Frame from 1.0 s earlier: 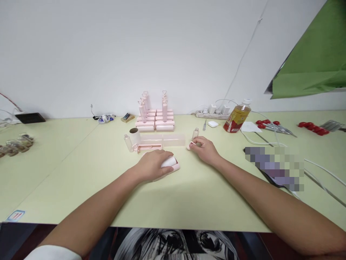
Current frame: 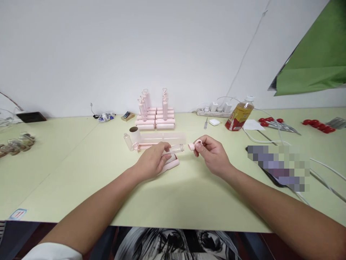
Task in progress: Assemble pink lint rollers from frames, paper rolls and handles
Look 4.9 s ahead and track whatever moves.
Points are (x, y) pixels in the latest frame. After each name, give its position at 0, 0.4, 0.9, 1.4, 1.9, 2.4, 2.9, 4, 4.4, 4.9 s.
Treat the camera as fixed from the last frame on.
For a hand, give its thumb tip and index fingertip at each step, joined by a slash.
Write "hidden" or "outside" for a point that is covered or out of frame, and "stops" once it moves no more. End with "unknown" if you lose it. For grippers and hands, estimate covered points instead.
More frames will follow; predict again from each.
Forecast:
pink roller head with white roll: (170, 162) (170, 162) (170, 162) (170, 162) (170, 162) (172, 166) (160, 153) (163, 156) (167, 159) (185, 137)
pink hanging loop cap: (195, 145) (190, 151) (189, 161) (189, 163) hidden hidden hidden hidden hidden (203, 172)
translucent pink handle: (171, 152) (177, 155) (177, 162) (177, 163) (177, 159) (181, 154) (181, 157) (179, 163) (183, 165) (194, 155)
left hand: (168, 155)/(169, 151) (172, 161)/(173, 155) (174, 166)/(170, 161) (176, 168)/(170, 161) (180, 167)/(174, 153) (176, 174)/(168, 166) (165, 147)/(164, 146) (170, 152)/(166, 148) (174, 154)/(170, 149) (182, 132)/(179, 132)
right hand: (195, 143)/(196, 148) (189, 150)/(192, 154) (184, 166)/(191, 174) (182, 167)/(190, 174) (184, 167)/(185, 169) (187, 164)/(190, 159) (187, 167)/(180, 157) (182, 169)/(177, 168) (184, 170)/(180, 171) (193, 159)/(188, 152)

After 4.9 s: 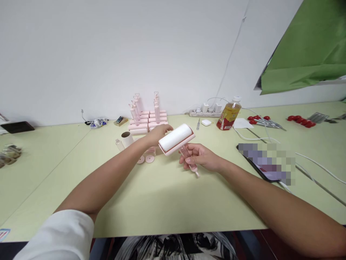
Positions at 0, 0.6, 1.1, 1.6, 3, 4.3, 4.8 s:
pink roller head with white roll: (177, 139) (172, 142) (168, 146) (166, 146) (173, 153) (174, 114) (174, 113)
pink hanging loop cap: (196, 173) (204, 174) (201, 177) (201, 175) (206, 140) (176, 93) (173, 93)
translucent pink handle: (187, 157) (188, 158) (185, 163) (185, 162) (189, 145) (176, 102) (173, 102)
clear roller cover: (163, 136) (159, 130) (164, 140) (161, 138) (169, 153) hidden hidden
left hand: (175, 135)/(172, 134) (160, 130)/(162, 119) (167, 139)/(167, 130) (164, 132)/(162, 128) (175, 135)/(183, 146) (175, 188)/(181, 181) (141, 144)/(143, 140)
right hand: (185, 161)/(181, 155) (181, 161)/(178, 156) (178, 161)/(177, 162) (178, 159)/(176, 161) (183, 153)/(180, 147) (175, 111)/(175, 111) (179, 122)/(178, 114)

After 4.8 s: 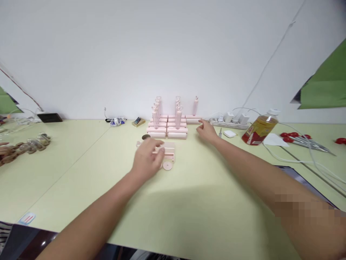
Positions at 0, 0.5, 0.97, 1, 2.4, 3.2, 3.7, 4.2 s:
white paper roll: (146, 138) (146, 141) (146, 140) (145, 137) (201, 176) (201, 176) (205, 171) (212, 176)
pink round end cap: (168, 165) (168, 165) (168, 165) (168, 165) (188, 169) (191, 170) (197, 166) hidden
left hand: (163, 150)/(164, 145) (149, 141)/(146, 133) (147, 135)/(146, 136) (146, 134)/(145, 135) (188, 172)/(179, 174) (191, 179)/(186, 170) (177, 170)/(181, 162) (160, 170)/(160, 167)
right hand: (199, 130)/(198, 121) (199, 165)/(194, 159) (195, 170)/(191, 168) (195, 170)/(191, 167) (196, 185)/(190, 170) (195, 183)/(191, 171) (198, 177)/(195, 165) (205, 167)/(206, 157)

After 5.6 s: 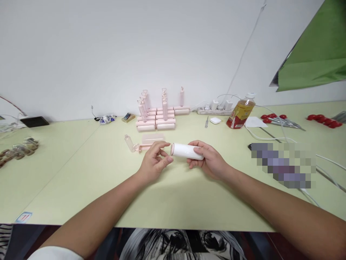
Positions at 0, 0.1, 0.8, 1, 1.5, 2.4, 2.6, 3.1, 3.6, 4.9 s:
white paper roll: (188, 151) (189, 149) (183, 152) (187, 157) (191, 155) (185, 158) (187, 158) (185, 163) (181, 167) (184, 168)
pink roller frame: (146, 147) (146, 147) (146, 147) (146, 147) (152, 146) (166, 162) (166, 162) (167, 163) (166, 164) (178, 177)
left hand: (172, 157)/(170, 146) (172, 157)/(165, 141) (174, 155)/(171, 143) (177, 161)/(177, 149) (156, 155)/(155, 147) (171, 149)/(172, 149) (170, 147)/(175, 149) (168, 145)/(175, 146) (176, 148)/(175, 156) (171, 158)/(180, 153)
right hand: (192, 148)/(189, 147) (193, 147)/(191, 146) (192, 160)/(182, 143) (192, 165)/(180, 145) (193, 161)/(183, 147) (195, 142)/(175, 158) (195, 143)/(175, 160) (194, 144)/(173, 165) (190, 147)/(170, 169) (178, 169)/(177, 148)

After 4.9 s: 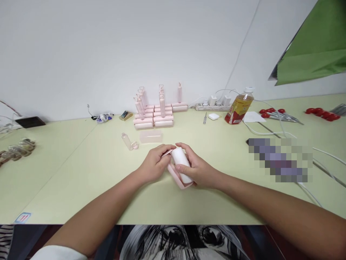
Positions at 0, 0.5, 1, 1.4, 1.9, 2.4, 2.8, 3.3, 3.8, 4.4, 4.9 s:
white paper roll: (183, 165) (184, 174) (184, 175) (185, 176) (182, 169) (181, 169) (184, 146) (188, 142) stops
pink roller frame: (176, 175) (179, 184) (178, 186) (180, 187) (175, 180) (178, 181) (180, 153) (184, 147) stops
translucent pink handle: (126, 141) (126, 141) (126, 141) (126, 141) (126, 141) (126, 141) (126, 141) (129, 142) (129, 134) (192, 152) (180, 159)
pink hanging loop cap: (135, 145) (135, 145) (135, 145) (135, 145) (135, 145) (135, 145) (135, 145) (135, 145) (135, 145) (146, 141) (161, 156)
left hand: (170, 156)/(179, 151) (167, 167)/(172, 169) (167, 169)/(170, 170) (169, 172)/(167, 173) (175, 167)/(178, 157) (180, 167)/(177, 158) (164, 146)/(161, 138) (128, 134)/(124, 131) (129, 127)/(125, 132) (150, 140)/(143, 144) (167, 157)/(164, 157)
right hand: (176, 166)/(176, 145) (181, 180)/(172, 164) (179, 184)/(171, 165) (183, 187)/(172, 166) (179, 181)/(173, 150) (179, 175)/(175, 146) (185, 152)/(184, 140) (190, 145)/(189, 139) (191, 145)/(188, 136) (185, 158)/(186, 159) (178, 166)/(180, 164)

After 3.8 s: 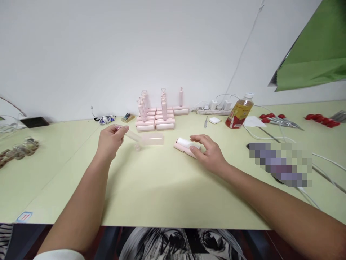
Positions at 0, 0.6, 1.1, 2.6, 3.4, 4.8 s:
translucent pink handle: (131, 135) (193, 154) (180, 162) (180, 178) (178, 159) (171, 156)
pink hanging loop cap: (137, 147) (147, 142) (162, 158) (173, 177) (162, 158) hidden
left hand: (131, 128)/(127, 133) (151, 142)/(144, 146) (168, 159)/(165, 159) (176, 179)/(171, 181) (167, 161)/(164, 165) (169, 158)/(174, 158)
right hand: (191, 147)/(189, 139) (186, 160)/(187, 161) (179, 168)/(180, 166) (179, 182)/(183, 179) (184, 164)/(182, 160) (191, 147)/(188, 146)

